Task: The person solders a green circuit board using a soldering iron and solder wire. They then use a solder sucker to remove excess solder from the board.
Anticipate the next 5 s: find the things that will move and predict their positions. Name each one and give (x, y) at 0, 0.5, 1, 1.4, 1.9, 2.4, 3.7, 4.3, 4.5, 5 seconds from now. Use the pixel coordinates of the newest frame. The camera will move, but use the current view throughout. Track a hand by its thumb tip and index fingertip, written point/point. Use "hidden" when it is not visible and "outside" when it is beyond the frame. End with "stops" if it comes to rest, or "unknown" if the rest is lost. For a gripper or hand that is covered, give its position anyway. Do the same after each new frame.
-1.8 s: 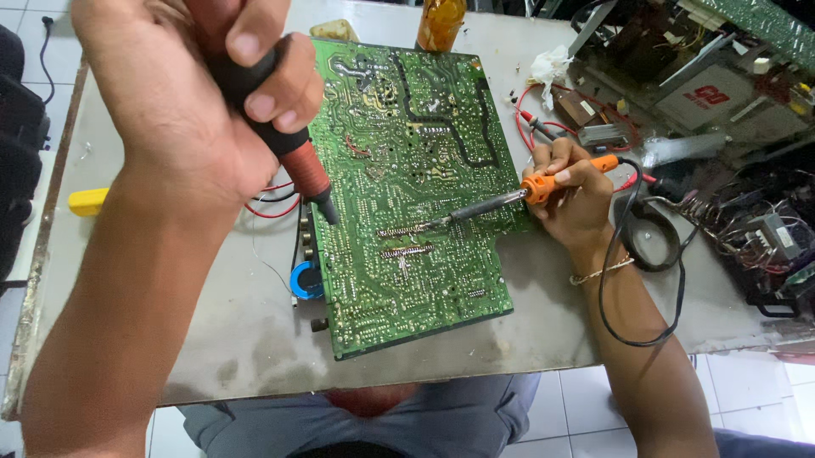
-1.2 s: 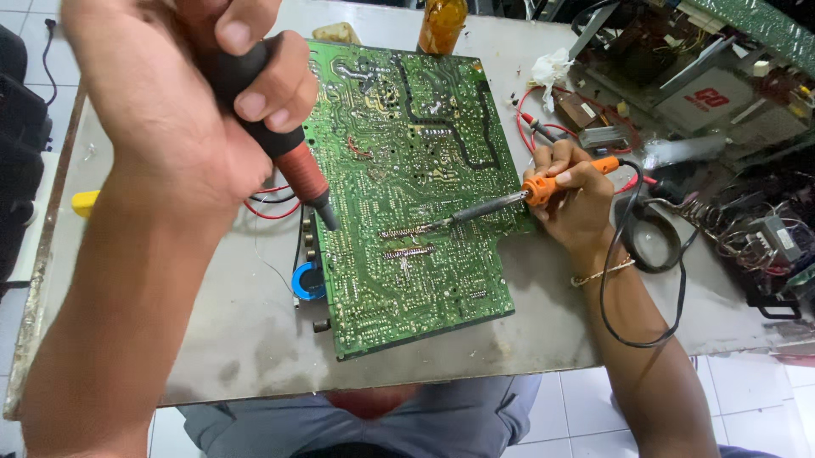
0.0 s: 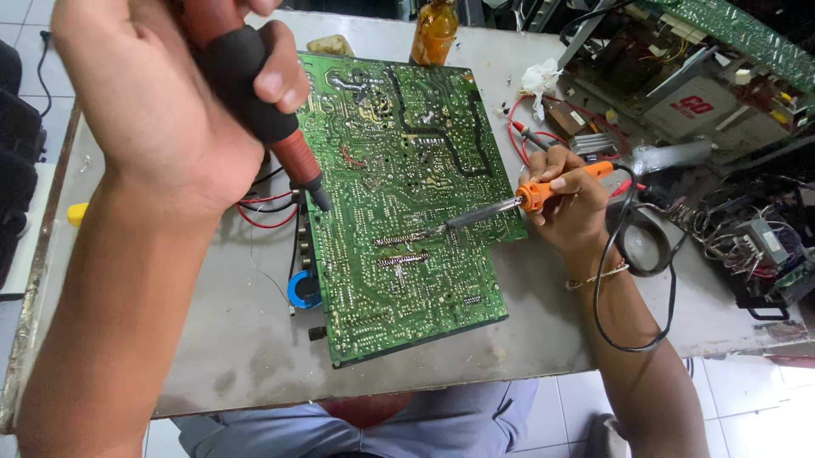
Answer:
orange soldering iron: (536, 195) (543, 194) (548, 192) (577, 198) (682, 266) outside (798, 291) (814, 296) stops
red and black solder sucker: (242, 79) (270, 65) (255, 68) (189, 54) (169, 21) (226, 36) (225, 29) (285, 64) (301, 82) (432, 37)
dark solder sucker nozzle: (318, 196) (332, 192) (340, 161) (277, 187) (279, 172) (300, 193) (296, 126) (369, 220) (365, 238) (466, 168)
left hand: outside/(215, 19) outside/(265, 12) outside/(237, 58) outside outside outside outside outside (279, 2)/(313, 1) (440, 106)/(430, 11)
right hand: (557, 187)/(553, 185) (563, 184)/(558, 182) (569, 185)/(563, 181) (602, 187)/(597, 187) (697, 265)/(698, 269) outside (812, 289)/outside (766, 316)/(782, 320) (613, 306)/(643, 303) (435, 59)/(380, 31)

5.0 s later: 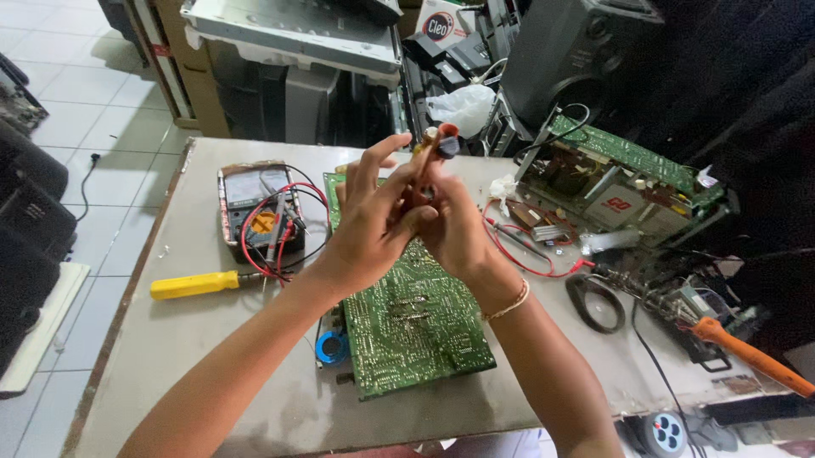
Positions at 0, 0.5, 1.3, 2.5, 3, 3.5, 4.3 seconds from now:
red and black solder sucker: (429, 168) (635, 172) (634, 141) (562, 140) (603, 150) (544, 147) (543, 163)
dark solder sucker nozzle: (453, 237) (519, 188) hidden (500, 204) (529, 197) (502, 224) (495, 209)
left hand: (436, 205)/(428, 156) (426, 237)/(423, 210) (421, 240)/(420, 218) (420, 240)/(419, 221) (419, 243)/(419, 222) stops
right hand: (431, 179)/(397, 164) (738, 160)/(631, 173) (704, 110)/(630, 104) (599, 100)/(562, 105) (687, 120)/(586, 157) (564, 112)/(576, 79) (612, 124)/(528, 181)

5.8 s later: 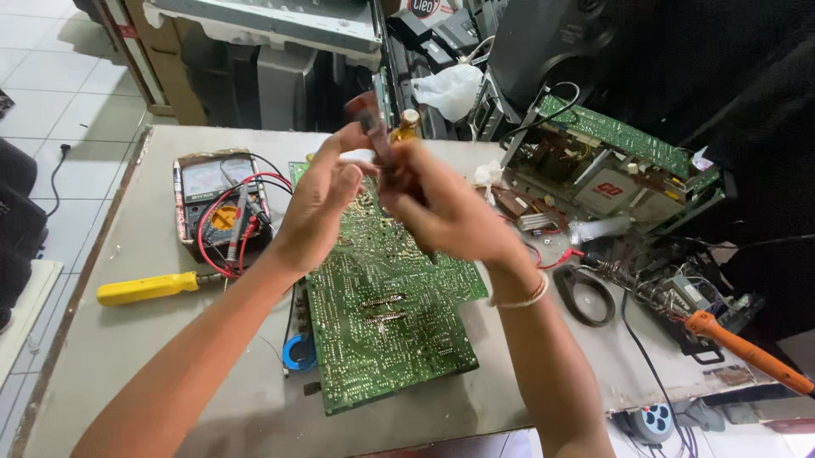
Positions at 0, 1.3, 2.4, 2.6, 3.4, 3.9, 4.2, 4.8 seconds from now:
red and black solder sucker: (383, 155) (293, 156) (227, 141) (241, 149) (247, 146) (242, 154) (286, 156) (311, 181)
left hand: (364, 172)/(379, 143) (252, 98)/(244, 27) (75, 51)/(233, 178) (169, 62)/(192, 6) (201, 100)/(229, 78) (239, 119)/(248, 162) (300, 126)/(299, 170) (348, 184)/(328, 216)
right hand: (388, 205)/(372, 171) (320, 229)/(323, 205) (316, 249)/(310, 226) (309, 241)/(303, 230) (340, 211)/(323, 256) (312, 264)/(337, 302) (337, 250)/(331, 279) (324, 323)/(342, 309)

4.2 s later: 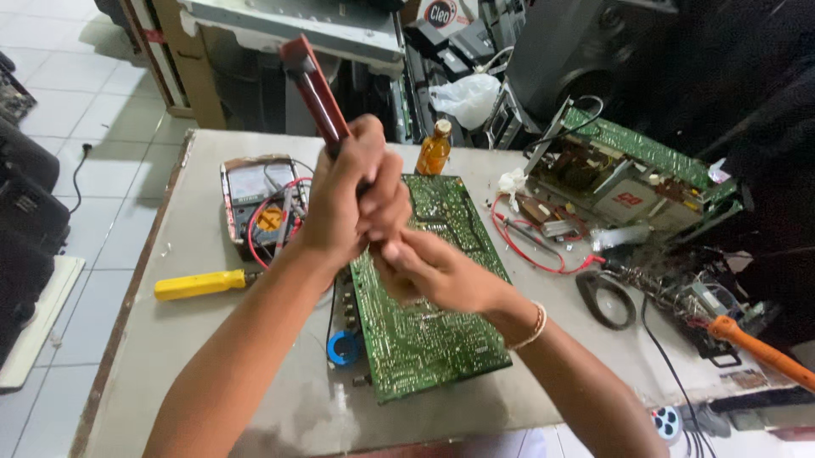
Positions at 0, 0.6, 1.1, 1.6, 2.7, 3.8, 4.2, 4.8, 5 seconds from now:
red and black solder sucker: (352, 165) (379, 189) (319, 171) (287, 163) (281, 133) (303, 147) (286, 154) (335, 154) (338, 157)
left hand: (374, 140)/(366, 179) (421, 193)/(396, 222) (368, 136)/(362, 181) (309, 114)/(324, 162) (331, 101)/(320, 139) (362, 163)/(330, 187) (304, 104)/(330, 167) (341, 105)/(352, 148) (338, 106)/(349, 150)
right hand: (389, 253)/(381, 279) (382, 320)/(397, 307) (353, 211)/(367, 205) (346, 193)/(362, 202) (338, 248)/(389, 225) (344, 244)/(356, 227) (370, 196)/(384, 205) (394, 220)/(400, 218) (399, 222)/(412, 219)

